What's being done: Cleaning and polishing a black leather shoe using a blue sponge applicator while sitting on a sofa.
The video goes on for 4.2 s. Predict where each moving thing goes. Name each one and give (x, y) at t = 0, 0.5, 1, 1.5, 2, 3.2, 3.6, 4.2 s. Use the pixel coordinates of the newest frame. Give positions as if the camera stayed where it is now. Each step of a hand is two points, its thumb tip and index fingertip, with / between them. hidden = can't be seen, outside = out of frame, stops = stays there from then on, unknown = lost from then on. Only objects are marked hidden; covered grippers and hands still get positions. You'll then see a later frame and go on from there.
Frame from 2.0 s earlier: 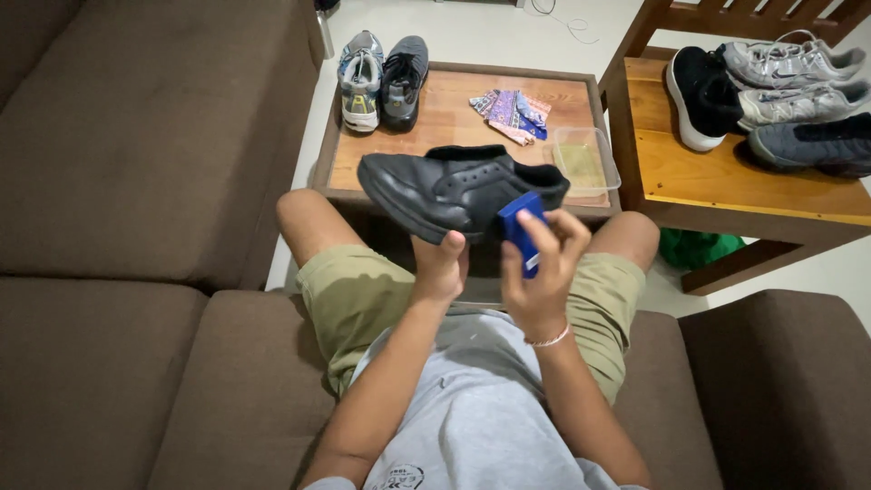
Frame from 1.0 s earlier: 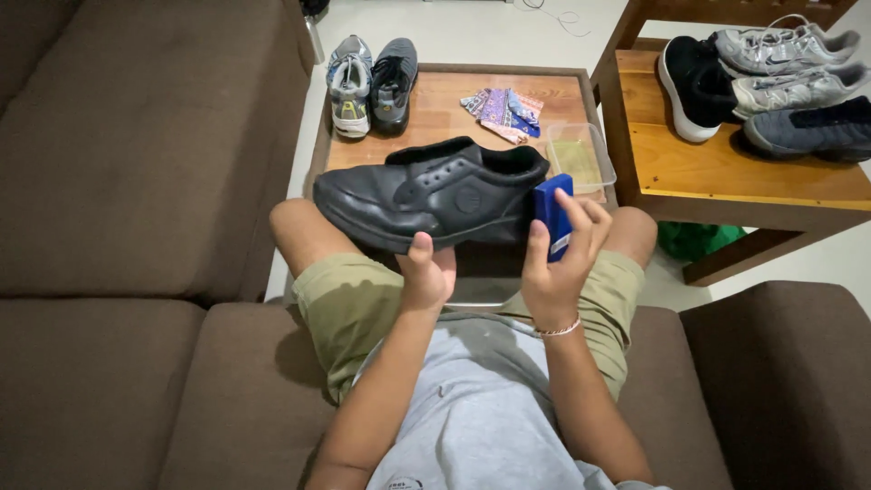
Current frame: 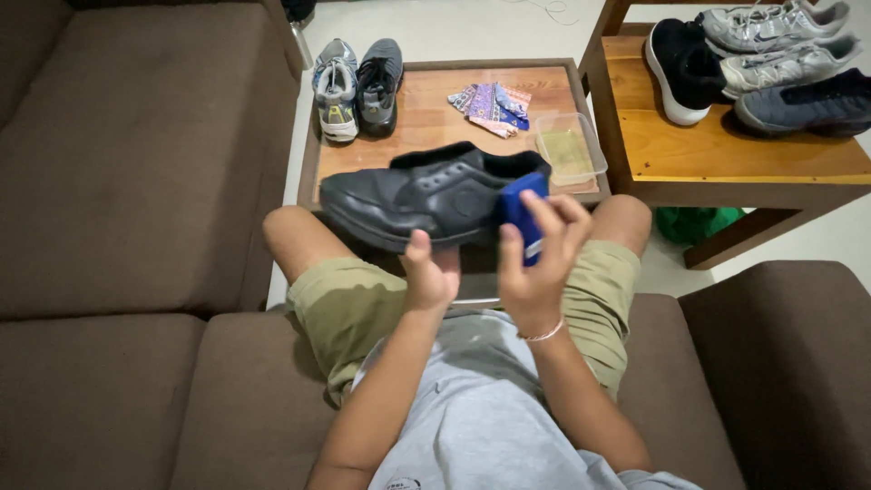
black leather shoe: (435, 199) (439, 206) (433, 201) (430, 202) (435, 198) (472, 247) (467, 251) (459, 242)
blue sponge applicator: (525, 214) (480, 224) (489, 225) (490, 227) (466, 241) (485, 148) (488, 146) (467, 197)
left hand: (424, 232)/(419, 200) (471, 254)/(443, 205) (399, 232)/(424, 195) (395, 225)/(413, 194) (401, 223)/(436, 204) (422, 180)/(481, 175) (411, 179)/(474, 174) (410, 189)/(463, 183)
right hand: (508, 224)/(528, 192) (464, 242)/(472, 208) (471, 240)/(475, 210) (473, 241)/(476, 212) (454, 252)/(448, 230) (475, 172)/(469, 138) (479, 176)/(471, 144) (466, 221)/(453, 190)

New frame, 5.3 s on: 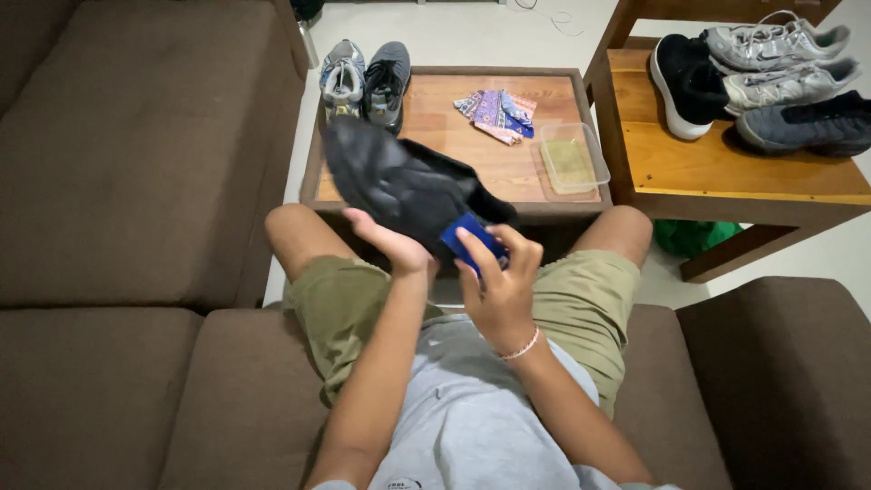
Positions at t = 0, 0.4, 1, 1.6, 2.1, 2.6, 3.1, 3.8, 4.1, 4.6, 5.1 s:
black leather shoe: (415, 192) (412, 195) (399, 221) (404, 218) (420, 129) (431, 144) (420, 155) (419, 162) (414, 162) (378, 154) (397, 159)
blue sponge applicator: (472, 242) (470, 240) (567, 153) (575, 137) (467, 134) (457, 188) (472, 181) (516, 180) (527, 179) (504, 192) (496, 199)
left hand: (346, 203)/(381, 175) (356, 201)/(370, 185) (332, 216)/(360, 207) (339, 231)/(358, 221) (397, 134)/(434, 110) (386, 177)/(418, 151) (367, 182)/(389, 145) (340, 170)/(377, 141) (337, 169)/(371, 141) (294, 167)/(333, 135) (319, 174)/(347, 141)
right hand: (459, 259)/(457, 231) (456, 257)/(453, 231) (560, 165)/(575, 144) (567, 145)/(586, 127) (447, 146)/(462, 102) (434, 199)/(446, 166) (454, 191)/(464, 158) (498, 189)/(513, 157) (510, 186)/(526, 154) (488, 198)/(496, 169) (482, 207)/(488, 180)

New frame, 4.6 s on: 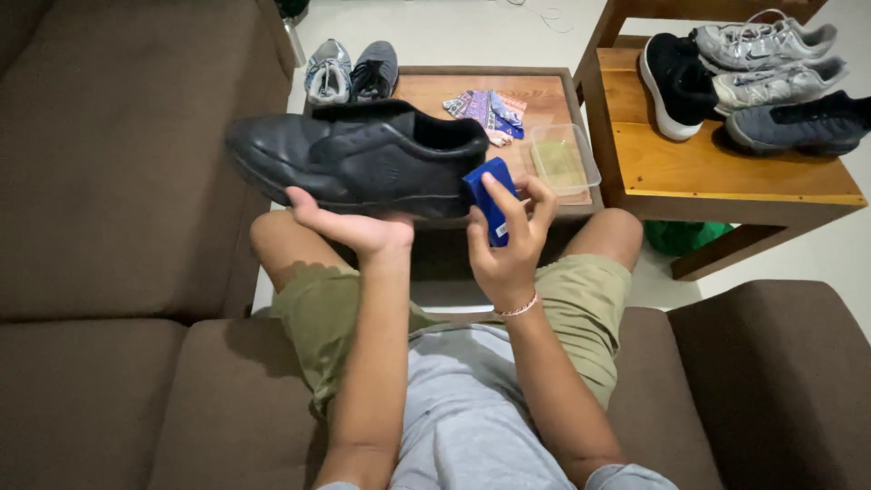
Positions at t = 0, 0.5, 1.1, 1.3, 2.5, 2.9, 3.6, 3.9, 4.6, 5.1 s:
black leather shoe: (362, 161) (382, 165) (440, 151) (434, 155) (456, 215) (451, 220) (457, 224) (457, 206) (408, 172) (402, 172)
blue sponge applicator: (493, 199) (485, 206) (468, 202) (463, 224) (487, 159) (463, 166) (471, 187) (481, 152) (467, 230) (477, 224)
left hand: (272, 177)/(315, 140) (300, 183)/(331, 146) (415, 190)/(469, 164) (374, 195)/(446, 156) (414, 188)/(473, 174) (407, 181)/(457, 164) (409, 187)/(465, 170) (409, 185)/(466, 164) (329, 179)/(360, 139) (319, 181)/(356, 144)
right hand: (477, 205)/(485, 175) (470, 214)/(477, 187) (451, 214)/(451, 186) (449, 235)/(447, 208) (473, 177)/(476, 143) (456, 196)/(447, 165) (468, 204)/(457, 178) (475, 179)/(471, 138) (451, 244)/(457, 217) (459, 240)/(468, 215)

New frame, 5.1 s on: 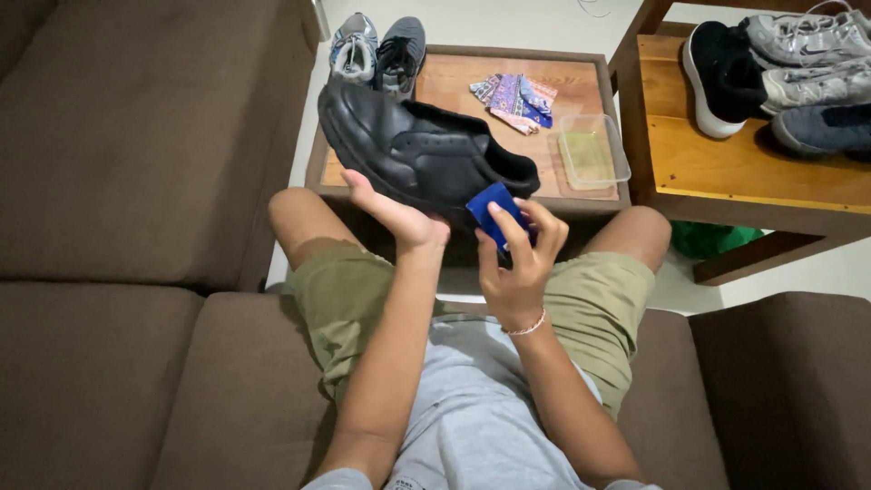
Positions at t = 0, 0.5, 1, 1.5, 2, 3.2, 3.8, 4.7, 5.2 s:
black leather shoe: (425, 157) (439, 158) (449, 159) (452, 164) (436, 163) (409, 175) (470, 151) (428, 157) (427, 168)
blue sponge applicator: (499, 215) (487, 212) (487, 211) (506, 208) (507, 198) (601, 119) (519, 187) (542, 204) (547, 190)
left hand: (339, 161)/(379, 125) (360, 166)/(389, 136) (381, 163)/(420, 144) (372, 166)/(411, 136) (372, 179)/(391, 142) (332, 186)/(336, 174) (461, 183)/(410, 123) (325, 172)/(354, 135) (311, 182)/(352, 135)
right hand: (480, 230)/(491, 205) (470, 225)/(476, 204) (467, 223)/(471, 203) (483, 220)/(496, 198) (486, 213)/(501, 190) (592, 124)/(609, 105) (501, 203)/(523, 164) (521, 215)/(543, 185) (528, 199)/(550, 173)

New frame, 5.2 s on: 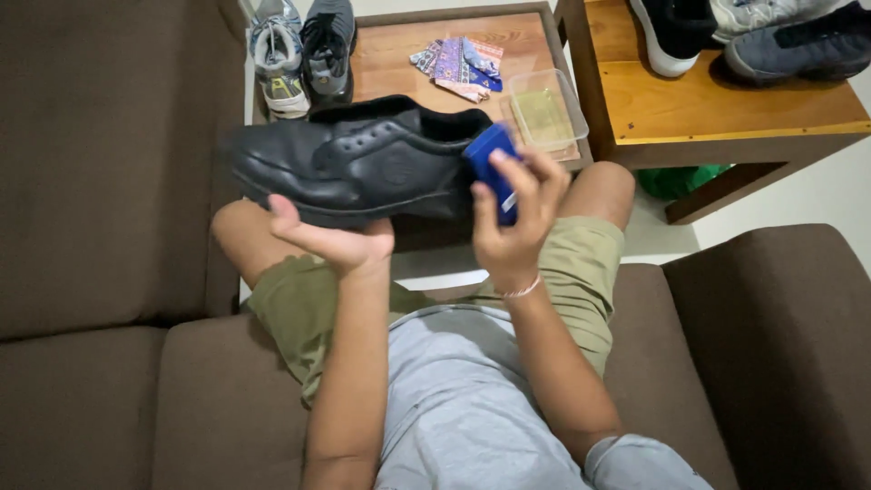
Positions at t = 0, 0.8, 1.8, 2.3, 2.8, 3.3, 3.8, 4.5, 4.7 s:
black leather shoe: (367, 163) (387, 161) (379, 176) (382, 182) (369, 187) (379, 188) (391, 195) (397, 192) (412, 189)
blue sponge applicator: (495, 170) (459, 208) (457, 216) (480, 201) (488, 189) (455, 195) (503, 181) (448, 231) (414, 215)
left hand: (239, 203)/(279, 139) (306, 187)/(324, 151) (294, 202)/(315, 166) (292, 206)/(315, 169) (273, 223)/(303, 168) (295, 225)/(327, 172) (291, 221)/(325, 178) (315, 208)/(343, 174) (372, 215)/(407, 196)
right hand: (477, 183)/(494, 152) (446, 229)/(450, 202) (443, 238)/(443, 213) (466, 221)/(469, 196) (470, 210)/(480, 183) (441, 218)/(442, 193) (491, 195)/(499, 170) (434, 251)/(438, 230) (403, 237)/(400, 214)

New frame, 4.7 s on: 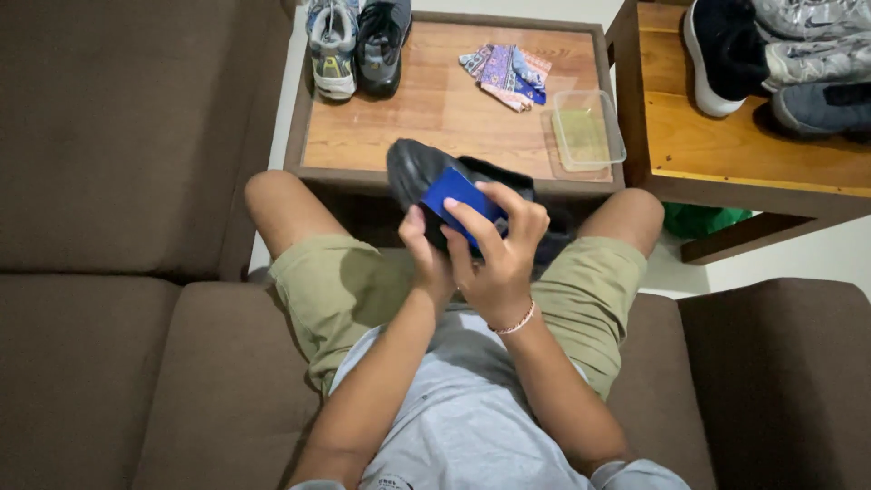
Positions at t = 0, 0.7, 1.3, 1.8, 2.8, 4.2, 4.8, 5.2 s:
black leather shoe: (456, 184) (441, 183) (448, 189) (454, 220) (439, 171) (458, 160) (459, 197) (460, 195)
blue sponge applicator: (463, 207) (473, 239) (478, 219) (480, 197) (593, 132) (475, 200) stops
left hand: (414, 202)/(449, 189) (383, 195)/(397, 162) (436, 218)/(409, 159) (442, 226)/(449, 157) (384, 120)/(416, 124) (435, 203)/(423, 200) (430, 227)/(420, 229) (435, 216)/(427, 199)
right hand: (448, 226)/(450, 203) (462, 257)/(464, 236) (464, 240)/(473, 214) (464, 220)/(480, 191) (579, 141)/(593, 124) (462, 213)/(461, 190) stops

